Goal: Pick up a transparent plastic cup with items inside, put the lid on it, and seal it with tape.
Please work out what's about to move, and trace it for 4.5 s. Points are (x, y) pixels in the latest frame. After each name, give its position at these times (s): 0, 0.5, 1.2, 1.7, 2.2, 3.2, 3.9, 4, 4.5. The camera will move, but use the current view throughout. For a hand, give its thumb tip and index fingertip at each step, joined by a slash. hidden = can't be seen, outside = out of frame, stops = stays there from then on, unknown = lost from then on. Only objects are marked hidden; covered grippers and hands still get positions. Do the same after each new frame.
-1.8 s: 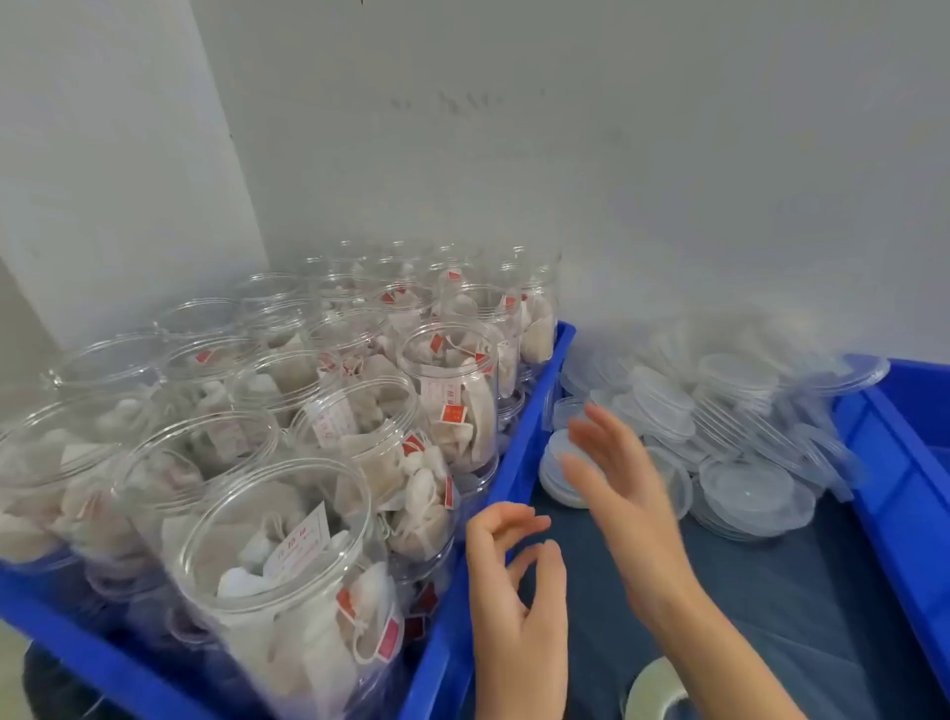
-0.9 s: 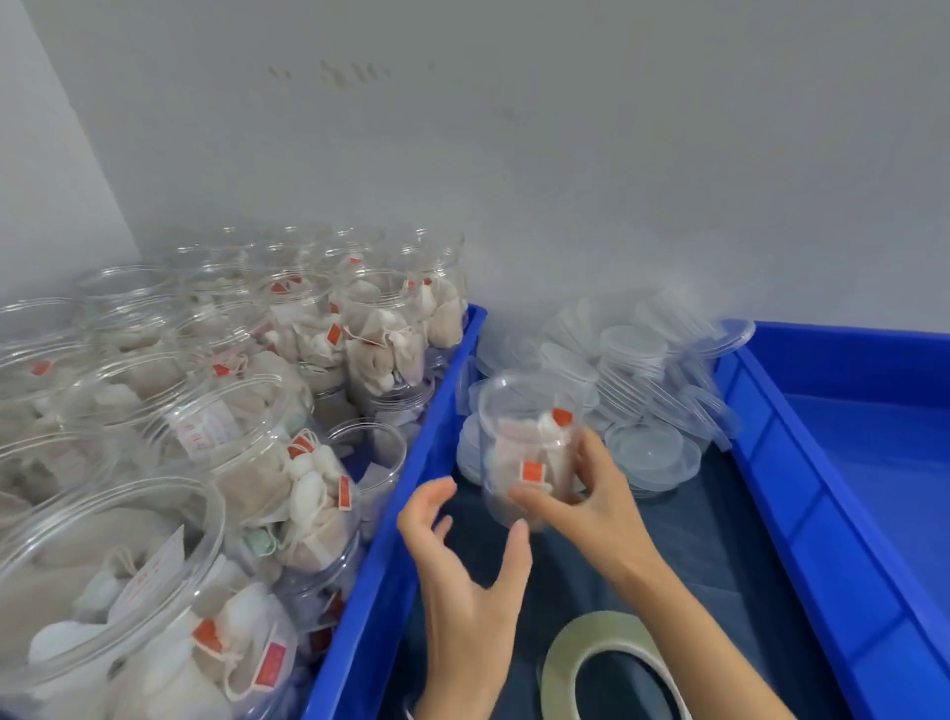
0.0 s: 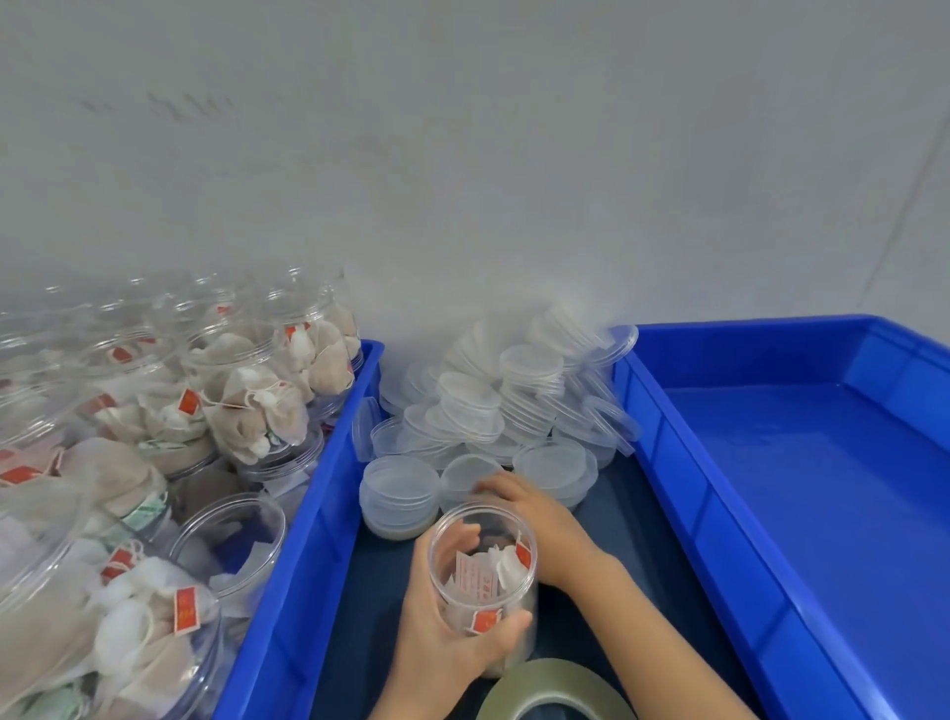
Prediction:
clear plastic cup with tea bags: (484, 589) (488, 586) (495, 572) (510, 584) (509, 587) (508, 595) (509, 586) (513, 595) (515, 597)
translucent round plastic lid: hidden hidden (564, 518) (522, 517) (496, 535) (499, 541) (504, 534) (504, 548) (507, 545)
left hand: (525, 627)/(477, 534) (526, 633)/(482, 530) (536, 596)/(483, 513) (546, 599)/(494, 514) (528, 566)/(521, 512) (546, 594)/(528, 511) (510, 566)/(505, 507) (530, 566)/(506, 505) (554, 613)/(538, 542)
right hand: (477, 535)/(465, 495) (503, 477)/(521, 422) (538, 522)/(538, 500) (519, 485)/(497, 460) (450, 576)/(432, 506) (464, 585)/(425, 548) (449, 585)/(457, 507) (473, 587)/(452, 495) (461, 585)/(456, 518)

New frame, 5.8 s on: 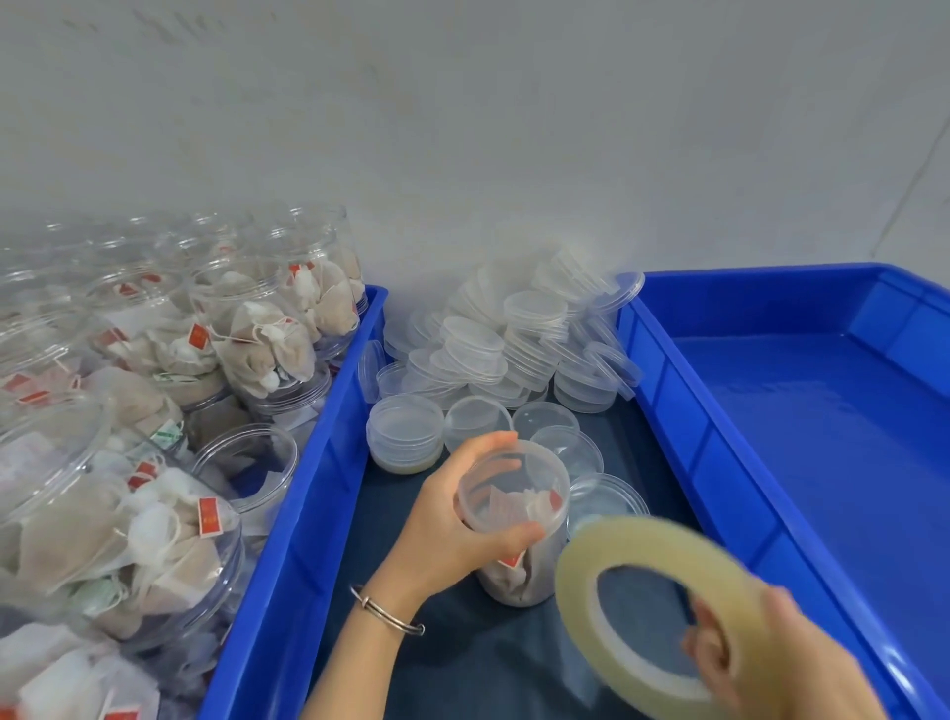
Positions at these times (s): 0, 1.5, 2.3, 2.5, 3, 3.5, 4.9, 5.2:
clear plastic cup with tea bags: (515, 530) (540, 562) (540, 562) (540, 562) (540, 562) (540, 562) (513, 556) (511, 548)
translucent round plastic lid: (512, 488) hidden (545, 505) (545, 505) (545, 505) (545, 505) (509, 509) (508, 499)
roll of yellowish clear tape: (663, 624) (672, 498) (660, 533) (657, 533) (675, 524) (660, 543) (663, 530) (655, 518)
left hand: (543, 532)/(516, 442) (610, 426)/(619, 395) (564, 438)/(578, 446) (559, 437)/(575, 446) (538, 416)/(553, 443) (593, 455)/(600, 459) (480, 565)/(479, 570) (491, 545)/(465, 543)
right hand: (697, 639)/(709, 647) (651, 536)/(649, 513) (622, 563)/(629, 553) (616, 566)/(618, 558) (626, 543)/(631, 550) (640, 596)/(636, 456) (554, 550)/(550, 497) (548, 535)/(546, 495)

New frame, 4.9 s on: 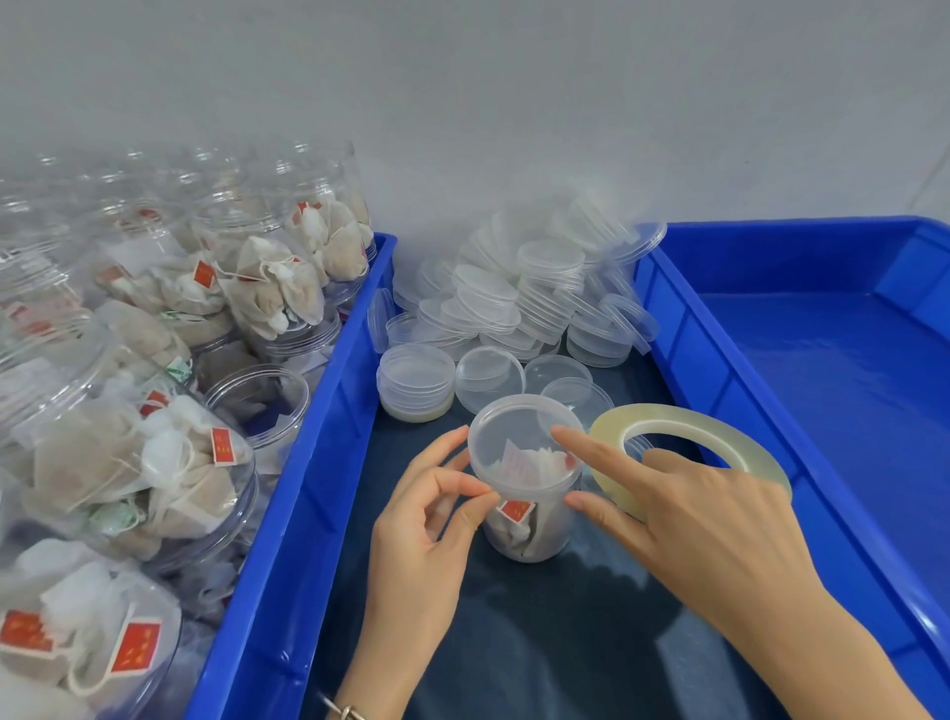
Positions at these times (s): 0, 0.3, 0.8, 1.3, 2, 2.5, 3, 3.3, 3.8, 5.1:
clear plastic cup with tea bags: (527, 493) (525, 486) (527, 476) (501, 469) (495, 483) (507, 474) (497, 466) (477, 464) (479, 485) (497, 457)
translucent round plastic lid: (525, 444) (524, 436) (527, 426) (499, 423) (494, 434) (504, 431) (491, 428) (470, 418) (471, 433) hidden
roll of yellowish clear tape: (687, 463) (680, 455) (676, 450) (647, 438) (600, 390) (604, 384) (605, 394) (612, 391) (581, 358) (597, 394)
left hand: (494, 500)/(493, 505) (505, 482)/(479, 480) (560, 525)/(523, 427) (532, 498)/(492, 420) (493, 514)/(479, 402) (501, 509)/(497, 398) (574, 495)/(473, 406) (510, 483)/(457, 404) (487, 501)/(466, 410) (569, 415)/(555, 393)
right hand: (570, 487)/(565, 439) (564, 472)/(561, 437) (560, 473)/(558, 440) (616, 482)/(634, 489) (585, 434)/(612, 435) (573, 415)/(615, 417) (577, 417)/(597, 423) (598, 435)/(636, 441) (566, 383)/(590, 389) (568, 414)/(590, 421)

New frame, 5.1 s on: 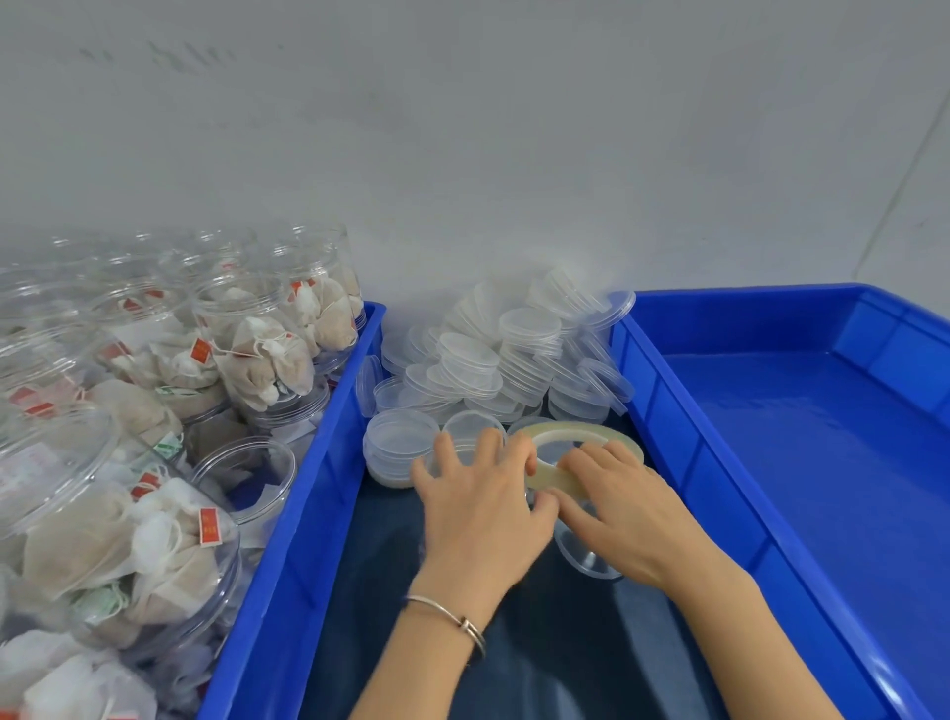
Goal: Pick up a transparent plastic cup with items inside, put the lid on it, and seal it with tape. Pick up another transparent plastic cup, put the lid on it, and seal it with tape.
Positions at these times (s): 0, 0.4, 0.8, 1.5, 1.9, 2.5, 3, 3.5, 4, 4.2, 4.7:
clear plastic cup with tea bags: (478, 527) (479, 528) (480, 526) (421, 487) (411, 488) (501, 419) (741, 351) (688, 364) (656, 332) stops
translucent round plastic lid: hidden (474, 470) (476, 471) (403, 431) (399, 436) (495, 382) (739, 315) (690, 337) (660, 308) stops
roll of yellowish clear tape: (576, 459) (566, 446) (563, 448) (651, 509) (513, 505) (523, 530) stops
left hand: (546, 484)/(532, 462) (524, 481)/(516, 462) (523, 476)/(514, 462) (468, 435)/(461, 430) (449, 448)/(438, 418) (553, 371)/(545, 340) unknown
right hand: (545, 483)/(567, 489) (526, 470)/(544, 467) (522, 465)/(534, 459) (586, 557)/(602, 567) (483, 542)/(500, 528) (491, 447)/(566, 321) (744, 331)/(794, 303) (686, 357)/(722, 326) (679, 301)/(706, 270) (528, 274)/(545, 231) (275, 380)/(304, 302)

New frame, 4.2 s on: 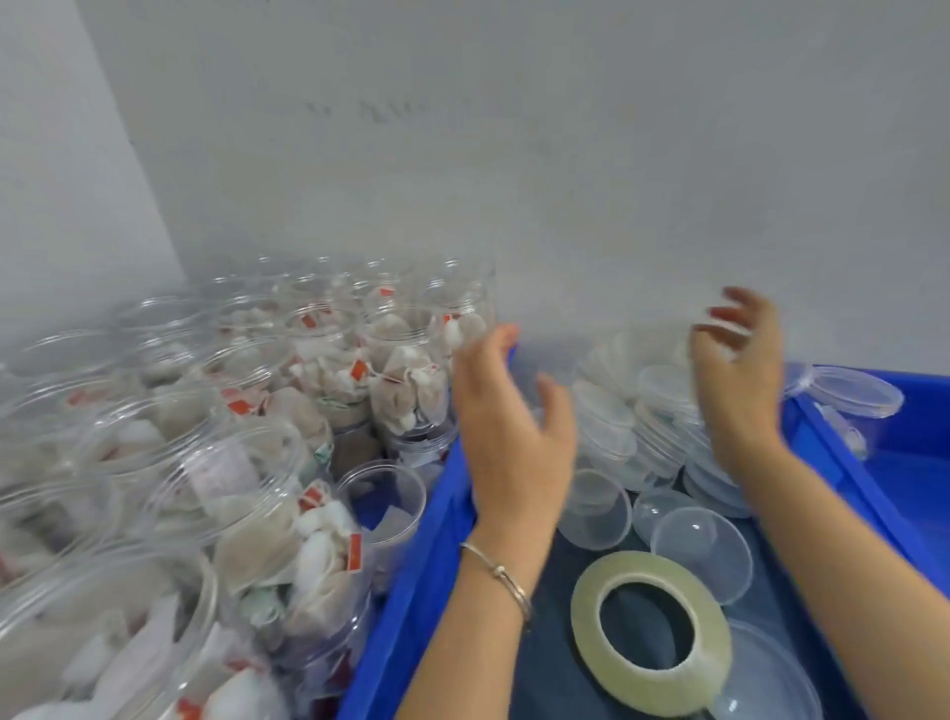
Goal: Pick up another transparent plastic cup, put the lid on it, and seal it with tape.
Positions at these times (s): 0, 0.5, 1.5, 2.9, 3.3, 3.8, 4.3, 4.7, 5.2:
clear plastic cup with tea bags: (405, 371) (401, 358) (519, 550) (609, 598) (622, 623) (622, 616) (635, 629) (635, 629) (640, 638)
translucent round plastic lid: (701, 555) (701, 555) (701, 555) (717, 498) (650, 587) (633, 577) (645, 577) (639, 587) (637, 582)
left hand: (538, 373)/(517, 326) (431, 379)/(416, 337) (561, 560)/(527, 553) (658, 637)/(597, 521) (659, 664)/(610, 537) (652, 662)/(617, 530) (675, 644)/(649, 544) (669, 656)/(637, 547) (658, 614)/(657, 567)
right hand: (697, 338)/(724, 293) (421, 410)/(456, 338) (521, 618)/(583, 508) (700, 489)/(718, 469) (614, 636)/(645, 522) (603, 618)/(626, 500) (592, 600)/(596, 504) (617, 628)/(565, 545) (583, 604)/(566, 554)

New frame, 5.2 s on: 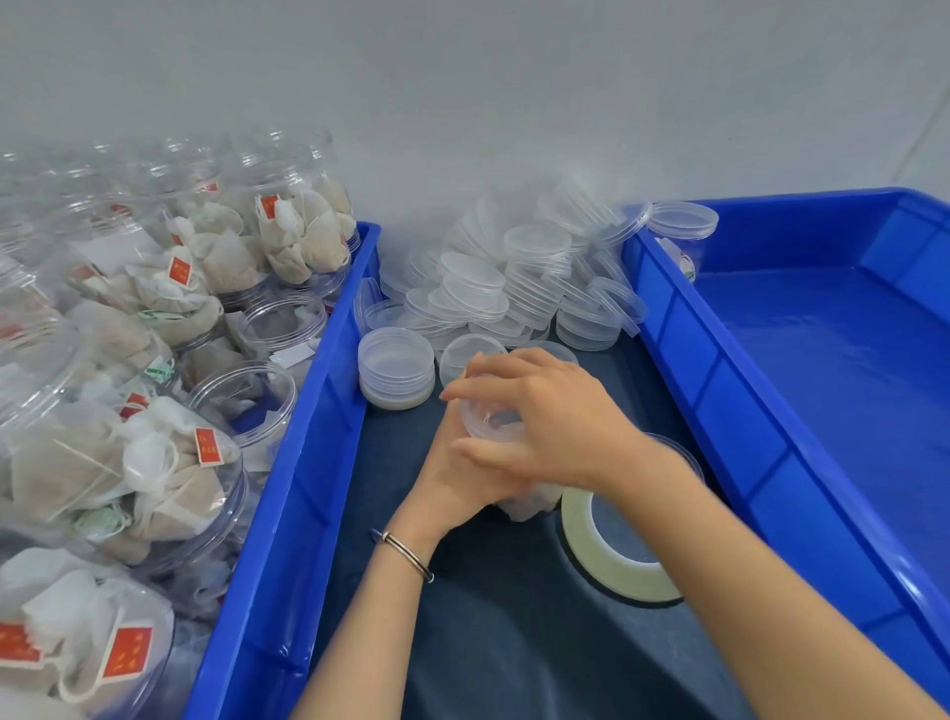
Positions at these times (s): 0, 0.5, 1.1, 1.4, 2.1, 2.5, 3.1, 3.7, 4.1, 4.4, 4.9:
clear plastic cup with tea bags: (520, 457) (516, 459) (518, 460) (514, 458) (516, 457) (515, 457) (514, 456) (510, 451) (508, 456) (499, 467) (499, 467)
roll of yellowish clear tape: (634, 534) (634, 534) (634, 534) (634, 534) (634, 534) (634, 534) (634, 534) (634, 534) (639, 526) (639, 496) (629, 448)
left hand: (531, 434)/(525, 396) (549, 456)/(524, 397) (544, 443)/(523, 389) (525, 451)/(521, 411) (549, 474)/(518, 398) (547, 473)/(515, 396) (551, 458)/(520, 382) (516, 427)/(502, 378) (546, 506)/(464, 370) (447, 403)/(426, 364) (619, 434)/(596, 366)
right hand: (460, 439)/(442, 404) (472, 436)/(451, 438) (463, 438)/(436, 416) (456, 405)/(481, 379) (509, 448)/(443, 394) (533, 453)/(438, 403) (474, 444)/(457, 369) (445, 416)/(465, 373) (588, 555)/(617, 517) (627, 495)/(634, 502) (651, 474)/(641, 498)

